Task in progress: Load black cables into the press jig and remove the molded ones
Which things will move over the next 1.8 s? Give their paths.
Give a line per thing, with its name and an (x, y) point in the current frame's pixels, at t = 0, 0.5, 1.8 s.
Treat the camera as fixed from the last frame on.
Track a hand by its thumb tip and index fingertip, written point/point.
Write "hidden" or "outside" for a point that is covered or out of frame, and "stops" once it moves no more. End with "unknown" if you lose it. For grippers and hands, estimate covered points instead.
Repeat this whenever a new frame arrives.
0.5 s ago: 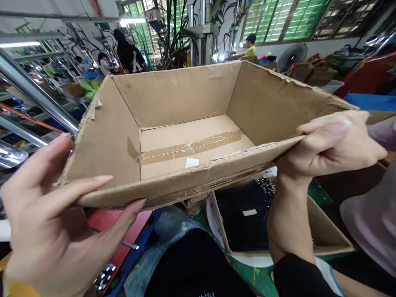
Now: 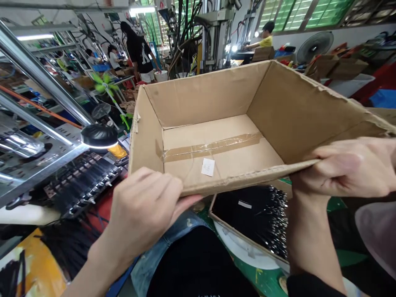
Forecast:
empty cardboard box: (229, 132) (231, 146) (281, 165)
left hand: (203, 192)/(173, 207) (193, 201)/(187, 213) (184, 185)/(186, 174)
right hand: (352, 156)/(305, 160) (270, 178)/(273, 179) unknown

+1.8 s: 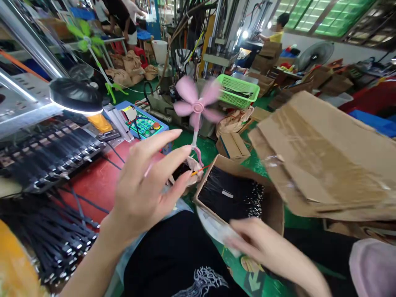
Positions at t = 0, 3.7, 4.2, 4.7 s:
left hand: (187, 170)/(195, 156) outside/(31, 293) (35, 251)/(44, 255) outside/(11, 257)

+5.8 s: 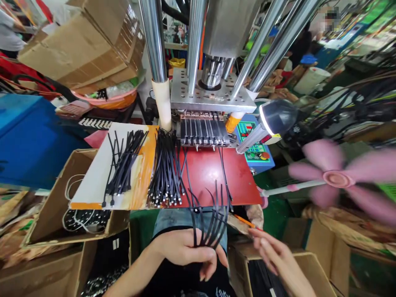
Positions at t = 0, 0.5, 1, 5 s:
small bunch of black cables: (207, 227) (142, 184) hidden hidden
left hand: (219, 255)/(225, 278) (135, 215)/(146, 211) (149, 219)/(153, 208) (161, 253)/(160, 252)
right hand: (259, 238)/(247, 230) (126, 173)/(143, 177) (217, 154)/(220, 146) unknown

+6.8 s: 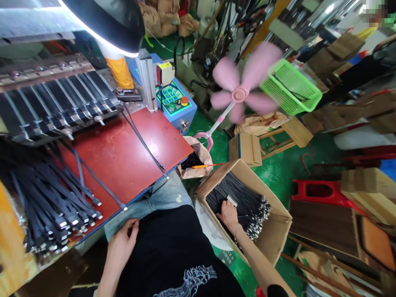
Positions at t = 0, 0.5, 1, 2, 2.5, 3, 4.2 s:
thick bundle of black cables: hidden hidden hidden (302, 230) (277, 217) (248, 203) (140, 159)
right hand: (218, 212)/(221, 205) (213, 211)/(216, 205) (211, 211)/(214, 207) (281, 226)/(284, 234) unknown

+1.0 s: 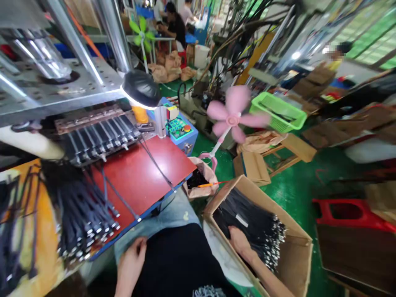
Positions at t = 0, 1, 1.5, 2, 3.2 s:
thick bundle of black cables: hidden (308, 240) (277, 225) (246, 209) (152, 177)
left hand: (140, 242)/(147, 244) (260, 272)/(256, 238) (244, 245)/(247, 248) (243, 248)/(228, 215) (75, 207)/(73, 214)
right hand: (220, 234)/(223, 230) (285, 237)/(293, 248) unknown

